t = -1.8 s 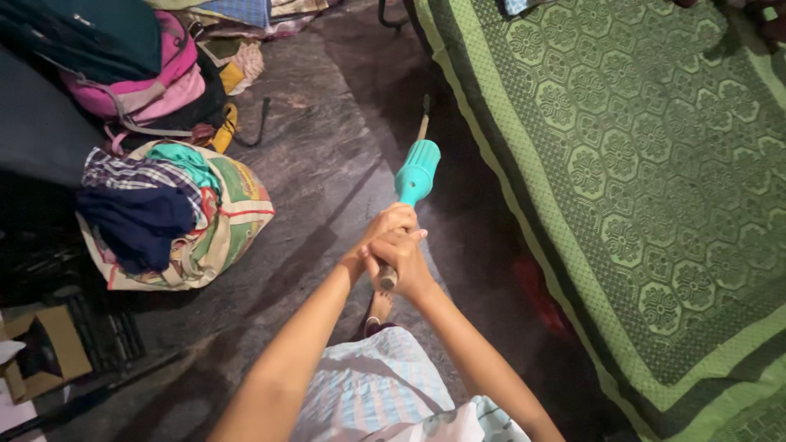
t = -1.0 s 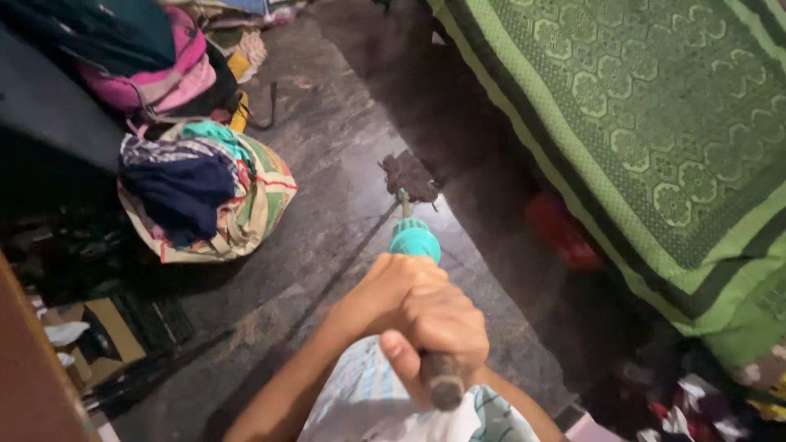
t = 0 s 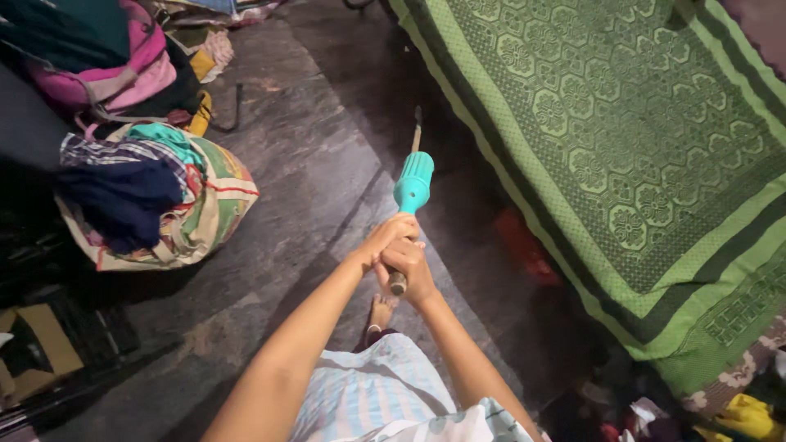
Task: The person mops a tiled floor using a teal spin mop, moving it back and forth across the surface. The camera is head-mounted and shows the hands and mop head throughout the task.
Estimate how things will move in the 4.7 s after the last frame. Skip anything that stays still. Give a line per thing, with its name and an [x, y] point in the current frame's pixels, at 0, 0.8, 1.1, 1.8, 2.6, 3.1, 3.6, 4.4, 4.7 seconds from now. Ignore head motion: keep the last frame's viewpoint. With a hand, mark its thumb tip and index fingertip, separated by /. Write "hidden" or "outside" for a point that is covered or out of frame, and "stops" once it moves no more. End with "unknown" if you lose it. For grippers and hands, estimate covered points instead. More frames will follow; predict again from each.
teal spin mop with wooden handle: [414, 183] [363, 273] [327, 345] [334, 234] [335, 233] [324, 379] [305, 280] [323, 175] [326, 190]
left hand: [422, 247]/[405, 243] [430, 291]/[412, 293] [395, 343]/[382, 348] [390, 250]/[382, 255] [381, 249]/[370, 258] [387, 363]/[373, 374] [364, 294]/[353, 304] [371, 218]/[363, 223] [372, 229]/[365, 234]
right hand: [376, 257]/[390, 268] outside/[446, 429] outside [400, 358]/[410, 347] [370, 336]/[393, 342] outside outside [385, 265]/[398, 277] [386, 285]/[398, 297]

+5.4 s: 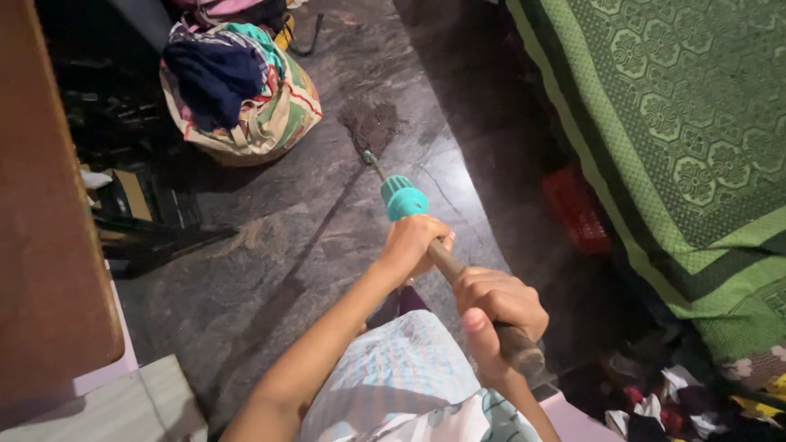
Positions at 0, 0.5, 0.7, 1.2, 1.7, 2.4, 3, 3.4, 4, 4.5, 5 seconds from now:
teal spin mop with wooden handle: [404, 200] [394, 146] [388, 106] [385, 87] [409, 184] [408, 232] [418, 114] [433, 117] [449, 264] [448, 225] [462, 98]
left hand: [450, 238]/[439, 243] [431, 193]/[423, 201] [422, 160]/[413, 165] [415, 140]/[403, 142] [438, 219]/[426, 226] [436, 264]/[425, 273] [444, 161]/[437, 167] [454, 165]/[444, 172] [468, 296]/[451, 305] [460, 258]/[447, 267] [468, 154]/[457, 157]
right hand: [462, 310]/[480, 325] [435, 239]/[451, 248] [428, 184]/[442, 195] [420, 152]/[435, 162] [420, 282]/[442, 294] [436, 369]/[457, 377] [473, 176]/[484, 194] [481, 183]/[495, 199] [420, 426]/[461, 430] [416, 343]/[449, 361] [448, 172]/[469, 186]

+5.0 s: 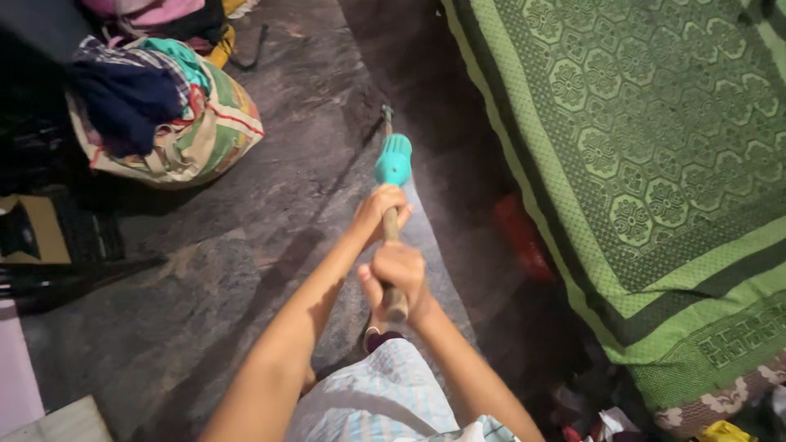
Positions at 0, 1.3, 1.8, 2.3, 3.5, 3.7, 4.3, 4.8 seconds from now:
teal spin mop with wooden handle: [394, 161] [362, 401] [442, 257] [472, 209] [368, 421] [412, 352] [499, 266] outside
left hand: [410, 209]/[398, 212] [380, 408]/[363, 408] [434, 296]/[420, 297] [464, 256]/[450, 252] [391, 436]/[380, 431] [417, 380]/[408, 376] [487, 322]/[481, 316] outside
right hand: [363, 267]/[387, 283] outside [355, 397]/[391, 413] [413, 318]/[440, 328] outside outside [452, 379]/[470, 399] outside

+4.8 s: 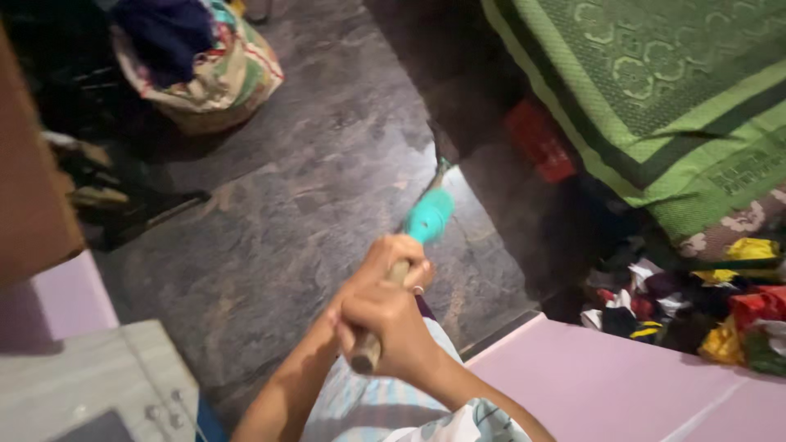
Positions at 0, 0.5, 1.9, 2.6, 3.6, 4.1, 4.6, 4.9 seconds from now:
teal spin mop with wooden handle: [430, 216] [382, 280] [352, 218] [230, 354] [221, 172] [259, 300] [266, 236] [280, 153]
left hand: [424, 269]/[413, 266] [402, 313]/[390, 318] [387, 246]/[378, 252] [322, 323]/[319, 342] [295, 182]/[292, 195] [335, 304]/[325, 324] [325, 258]/[316, 273] [327, 200]/[319, 210]
right hand: [338, 322]/[357, 329] [274, 438]/outside [302, 324]/[339, 321] outside [275, 202]/[278, 204] [265, 436]/[311, 438] [256, 350]/[287, 359] [283, 253]/[305, 259]

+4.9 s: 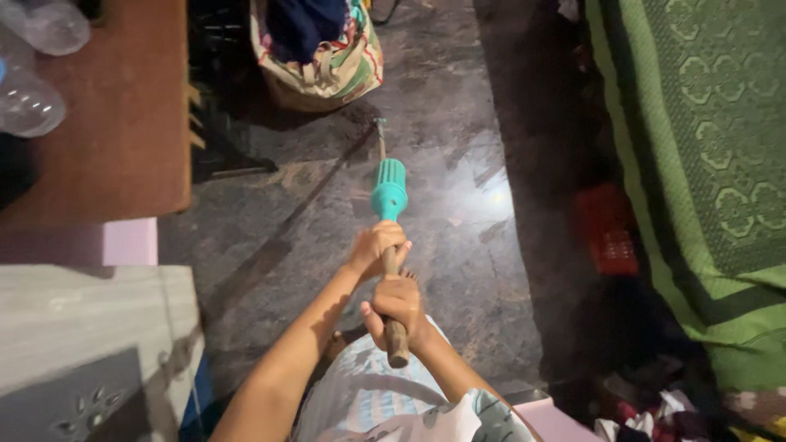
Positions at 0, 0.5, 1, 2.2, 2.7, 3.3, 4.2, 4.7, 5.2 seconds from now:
teal spin mop with wooden handle: [389, 192] [415, 190] [328, 346] [438, 102] [439, 130] [377, 264] [490, 164] [491, 199] [423, 325]
left hand: [408, 244]/[397, 250] [448, 243]/[433, 247] [383, 396]/[356, 378] [449, 168]/[441, 167] [444, 207]/[432, 203] [395, 338]/[383, 332] [466, 226]/[458, 221] [472, 263]/[462, 255] [409, 372]/[395, 360]
right hand: [366, 303]/[384, 317] [427, 289]/[441, 308] outside [418, 187]/[440, 199] [406, 232]/[428, 247] [285, 418]/outside [422, 253]/[439, 265] [432, 292]/[451, 318] outside

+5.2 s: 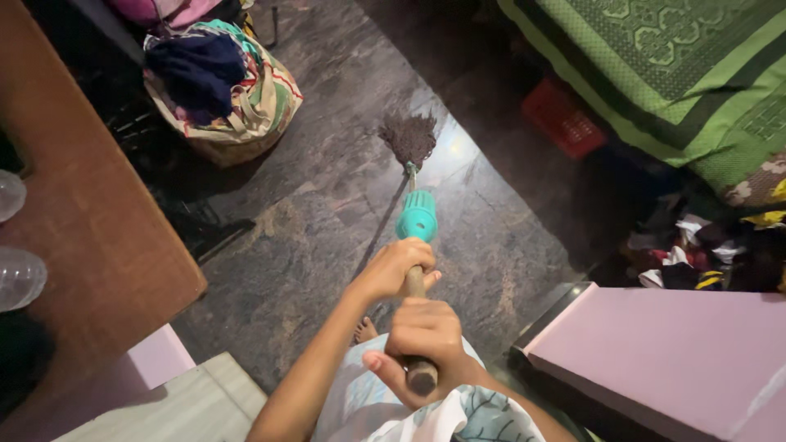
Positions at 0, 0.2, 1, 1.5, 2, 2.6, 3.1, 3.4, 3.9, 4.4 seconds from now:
teal spin mop with wooden handle: [418, 217] [414, 227] [450, 98] [469, 115] [461, 230] [467, 166] [523, 73] [519, 80] [485, 217] [452, 292]
left hand: [435, 278]/[419, 274] [442, 284]/[420, 278] [455, 163]/[442, 159] [481, 182]/[469, 180] [469, 284]/[447, 281] [468, 218]/[453, 208] [512, 124]/[509, 109] [518, 134]/[507, 127] [483, 267]/[477, 255] [452, 320]/[441, 322]
right hand: [369, 360]/[405, 364] [377, 357]/[412, 371] [413, 176]/[432, 183] [447, 189]/[468, 203] [370, 329]/[403, 343] [380, 244]/[412, 257] [455, 128]/[473, 140] [466, 137]/[479, 149] [409, 273]/[432, 299] [394, 348]/[424, 373]

